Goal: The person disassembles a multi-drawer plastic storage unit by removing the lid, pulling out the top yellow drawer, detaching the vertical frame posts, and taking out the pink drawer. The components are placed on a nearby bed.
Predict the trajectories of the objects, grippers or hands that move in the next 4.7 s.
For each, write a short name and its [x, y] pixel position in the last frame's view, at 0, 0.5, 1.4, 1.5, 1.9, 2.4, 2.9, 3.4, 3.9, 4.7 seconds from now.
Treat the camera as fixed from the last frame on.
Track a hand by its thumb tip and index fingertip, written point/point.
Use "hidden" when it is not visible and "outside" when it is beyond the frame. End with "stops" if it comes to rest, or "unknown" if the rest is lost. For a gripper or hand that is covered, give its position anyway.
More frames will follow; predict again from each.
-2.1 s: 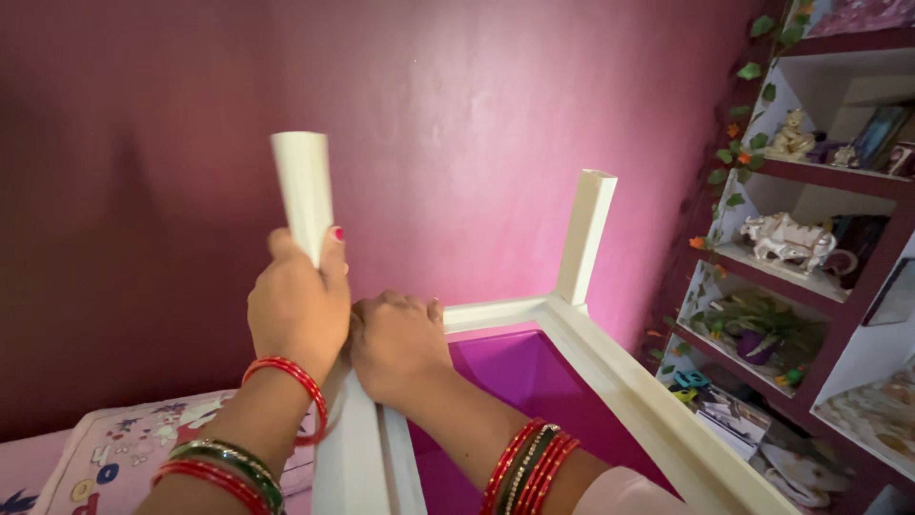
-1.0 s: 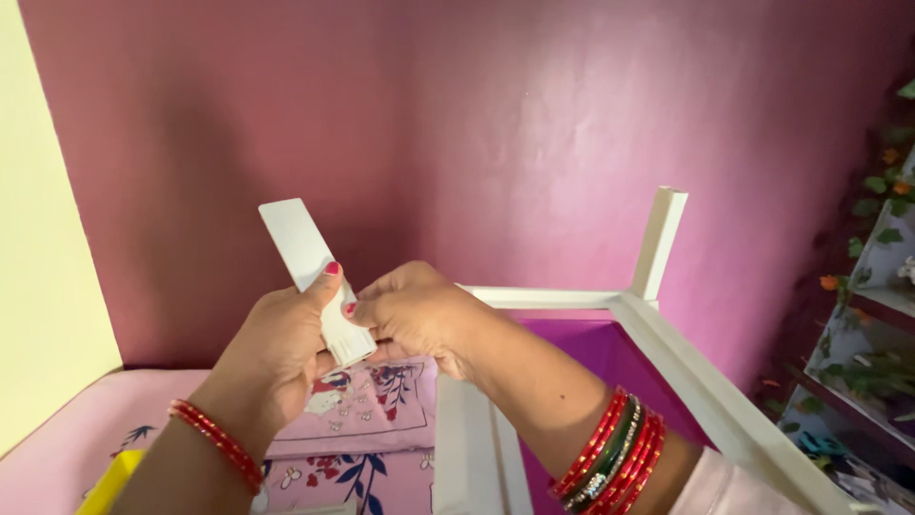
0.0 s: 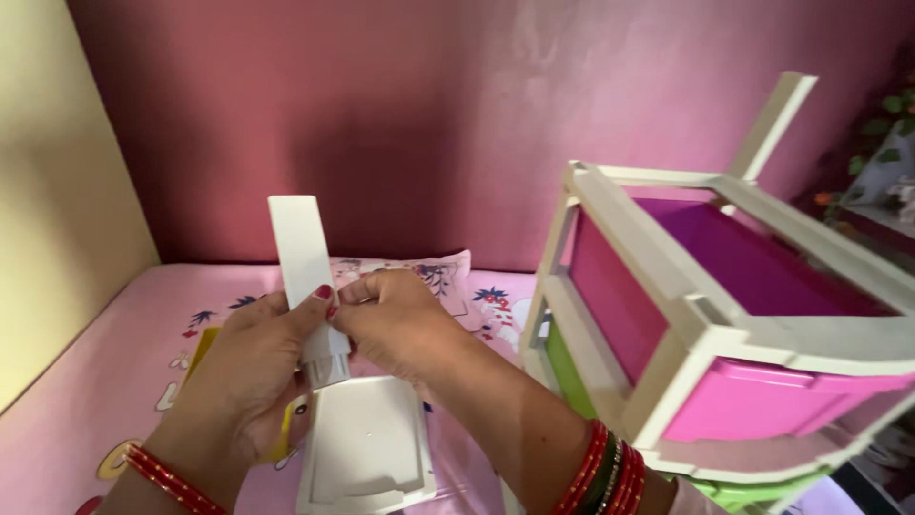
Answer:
white plastic post: [309, 290] [249, 346] [290, 440] [297, 451] [317, 498] outside outside outside outside outside
left hand: [322, 284]/[342, 303] [257, 349]/[276, 358] [289, 454]/[289, 431] [292, 462]/[294, 441] [311, 499]/[313, 486] outside outside outside outside [370, 496]/[359, 479]
right hand: [326, 313]/[328, 320] [261, 371]/[262, 365] [296, 455]/[298, 444] [302, 465]/[304, 454] [321, 503]/[321, 491] outside outside outside outside [376, 498]/[390, 479]

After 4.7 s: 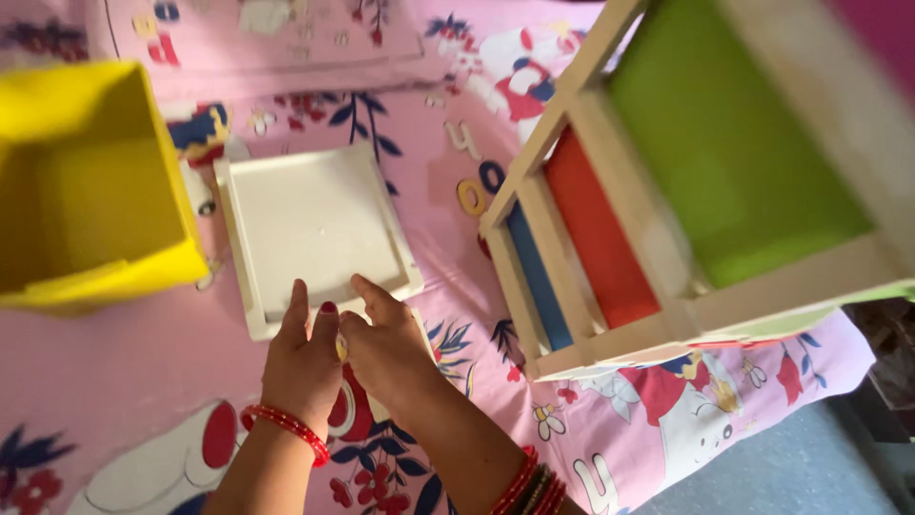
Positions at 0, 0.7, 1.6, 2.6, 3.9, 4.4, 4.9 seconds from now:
white plastic post: [388, 392] outside hidden hidden hidden hidden hidden

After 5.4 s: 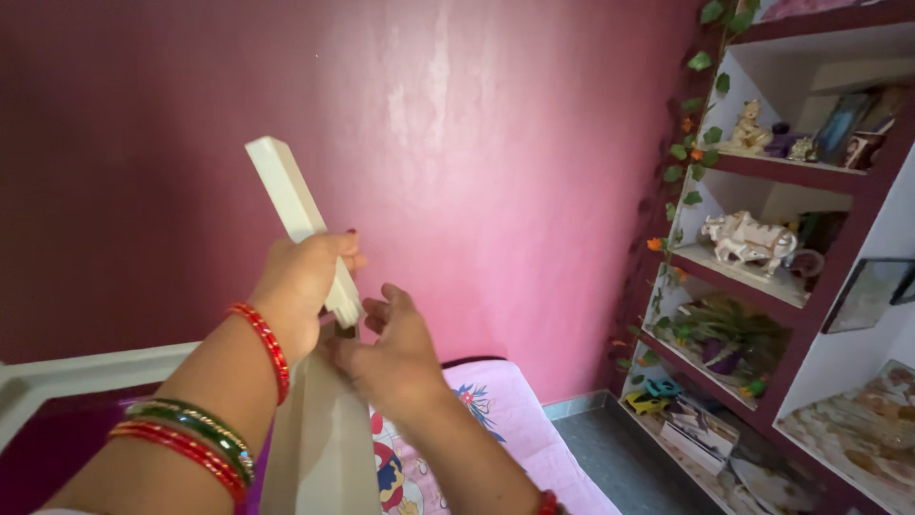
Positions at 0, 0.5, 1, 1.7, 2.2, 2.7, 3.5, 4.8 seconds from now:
white plastic post: [305, 229] [211, 254] outside hidden hidden hidden hidden outside
left hand: [347, 241]/[347, 244] [298, 225]/[305, 244] [131, 273]/[162, 280] unknown
right hand: [333, 336]/[374, 280] [285, 288]/[271, 285] [143, 311]/[153, 299] unknown

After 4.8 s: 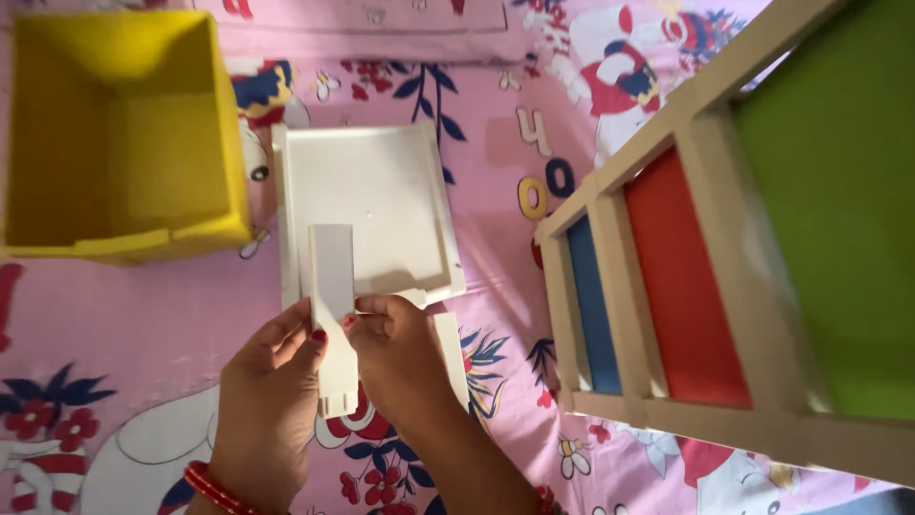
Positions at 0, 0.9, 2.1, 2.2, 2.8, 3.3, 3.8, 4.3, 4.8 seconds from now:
white plastic post: [335, 319] [370, 335] hidden hidden hidden hidden hidden hidden hidden
left hand: [320, 330]/[319, 308] [365, 356]/[362, 345] [382, 320]/[377, 299] [388, 314]/[385, 290] [716, 292]/[604, 213] unknown
right hand: [349, 323]/[351, 311] [383, 358]/[378, 353] [402, 328]/[404, 294] [410, 328]/[412, 285] outside/[879, 250] unknown

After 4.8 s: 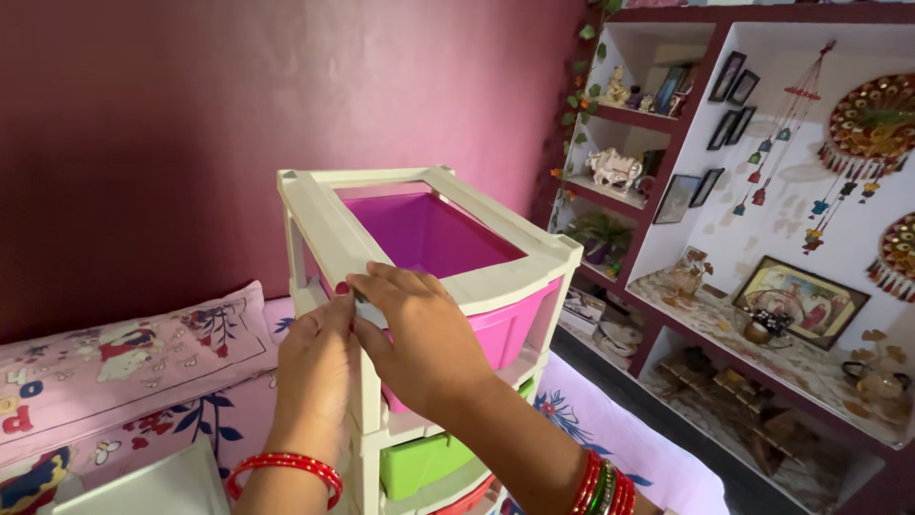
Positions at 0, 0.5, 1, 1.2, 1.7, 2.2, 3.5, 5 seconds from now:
white plastic rectangular frame: [426, 232] [426, 232] [426, 227] [422, 236] [423, 234] [429, 238] [351, 258] [408, 240]
left hand: [342, 290]/[368, 319] [329, 308]/[368, 313] [298, 294]/[337, 286] [290, 295]/[330, 290] [273, 308]/[334, 341] [285, 308]/[328, 339] [475, 281]/[461, 258] [515, 271]/[496, 227]
right hand: [361, 327]/[353, 277] [359, 346]/[363, 283] [333, 328]/[352, 278] [322, 337]/[336, 293] [348, 258]/[341, 226] [337, 330]/[334, 285] [506, 289]/[498, 252] [482, 307]/[478, 275]

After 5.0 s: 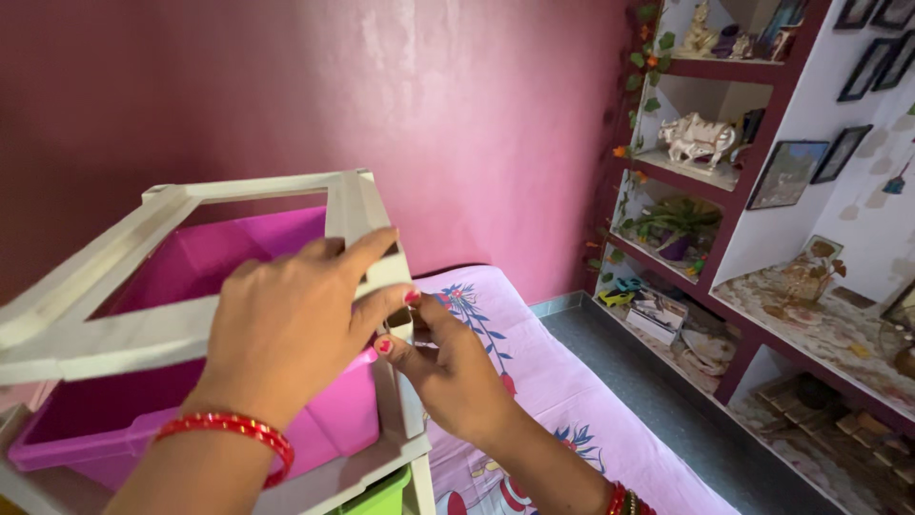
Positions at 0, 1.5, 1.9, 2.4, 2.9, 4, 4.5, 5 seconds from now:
white plastic rectangular frame: [222, 265] [143, 261] [143, 261] [171, 225] [185, 230] [17, 294] stops
left hand: [403, 293]/[384, 230] [280, 236]/[254, 179] [275, 241]/[241, 199] [290, 238]/[265, 231] [282, 228]/[257, 225] [197, 231]/[147, 157] [115, 253]/[44, 174] [84, 279]/[67, 236]
right hand: [375, 342]/[389, 294] [295, 206]/[283, 161] [304, 236]/[279, 189] [273, 260]/[282, 210] [269, 269]/[278, 246] [198, 243]/[170, 176] [107, 261]/[58, 194] [66, 289]/[40, 228]

